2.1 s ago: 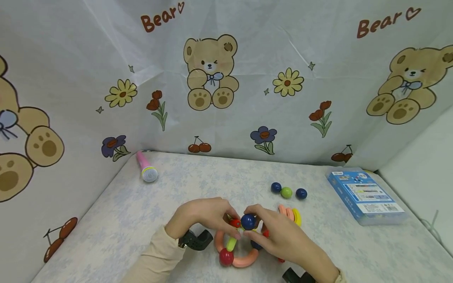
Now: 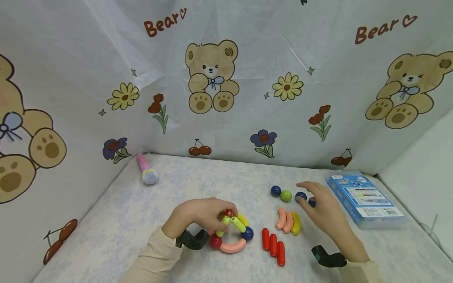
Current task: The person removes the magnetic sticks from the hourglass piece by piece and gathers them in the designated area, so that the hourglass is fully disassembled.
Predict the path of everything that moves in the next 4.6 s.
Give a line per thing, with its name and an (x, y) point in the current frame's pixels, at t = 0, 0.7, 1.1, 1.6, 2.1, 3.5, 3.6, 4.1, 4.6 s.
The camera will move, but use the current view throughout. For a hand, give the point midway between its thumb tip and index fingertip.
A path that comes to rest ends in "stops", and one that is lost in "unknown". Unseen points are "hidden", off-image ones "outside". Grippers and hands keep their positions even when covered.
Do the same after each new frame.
light green magnetic stick: (239, 225) (236, 226) (235, 230) (234, 232) (234, 237) (238, 235) stops
left hand: (235, 227) (233, 227) (234, 228) (235, 230) (236, 234) (241, 232) stops
right hand: (301, 195) (243, 233) (239, 237) (239, 239) (239, 243) stops

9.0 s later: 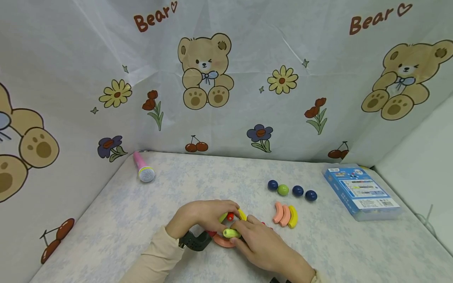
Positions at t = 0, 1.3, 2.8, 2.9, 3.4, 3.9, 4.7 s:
light green magnetic stick: (232, 233) (231, 235) (244, 219) (246, 216) (246, 217) (245, 222) (218, 275)
right hand: (232, 240) (231, 243) (242, 224) (243, 220) (245, 221) (243, 227) (219, 280)

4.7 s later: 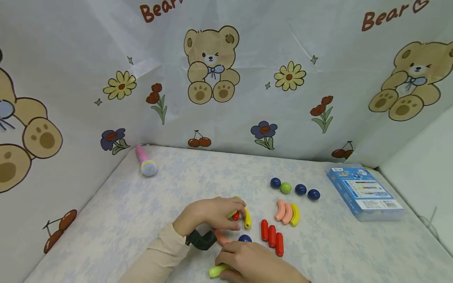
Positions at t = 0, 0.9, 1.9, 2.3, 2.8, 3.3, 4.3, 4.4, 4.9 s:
light green magnetic stick: (219, 270) (250, 216) (292, 245) (287, 246) stops
light green magnetic stick: (231, 214) (232, 211) (228, 216) (227, 216) (228, 218) (228, 224) (300, 251) stops
red magnetic stick: (236, 216) (236, 217) (229, 226) (229, 226) (229, 226) (229, 226) (233, 229) (234, 228) (232, 225)
ring of curved magnetic sticks and balls: (232, 226) (231, 230) (230, 227) (230, 228) (231, 231) (230, 243) (231, 236) stops
left hand: (246, 226) (240, 216) (230, 221) (230, 221) (234, 221) (233, 225) (232, 235) (232, 236) (230, 232)
right hand: (220, 276) (250, 221) (289, 241) (292, 237) (251, 224) (232, 229) (296, 239) (297, 239) (287, 241)

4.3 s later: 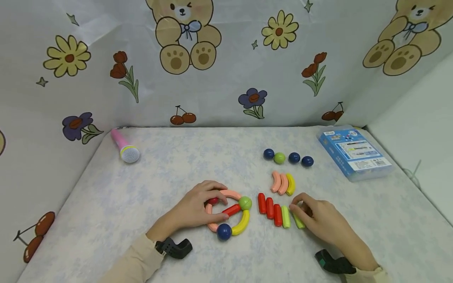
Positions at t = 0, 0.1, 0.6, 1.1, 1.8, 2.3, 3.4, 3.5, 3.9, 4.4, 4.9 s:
red magnetic stick: (231, 211) (232, 210) (230, 207) (234, 231) (235, 237) (233, 230) (231, 223) (232, 224) (232, 230) stops
ring of curved magnetic sticks and balls: (229, 215) (229, 214) (226, 214) (228, 237) (230, 242) (230, 243) (234, 243) stops
left hand: (230, 213) (230, 214) (227, 211) (231, 232) (235, 241) (235, 234) (233, 223) (234, 226) (235, 230) (236, 230) (236, 226)
right hand: (293, 208) (294, 207) (286, 213) (248, 244) (242, 255) (241, 252) (242, 250) (241, 253) stops

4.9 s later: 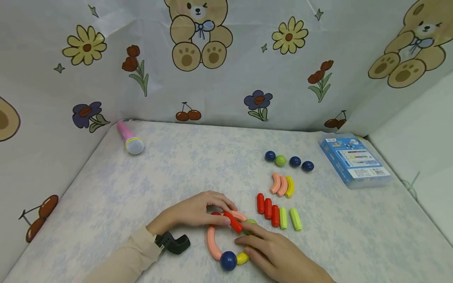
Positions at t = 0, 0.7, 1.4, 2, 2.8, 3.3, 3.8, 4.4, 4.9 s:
red magnetic stick: (233, 222) (235, 219) (234, 225) (245, 223) (254, 218) (256, 218) (255, 221) (249, 229) (246, 234)
right hand: (240, 249) (240, 243) (239, 245) (252, 237) (262, 225) (262, 223) (261, 226) (255, 231) (251, 236)

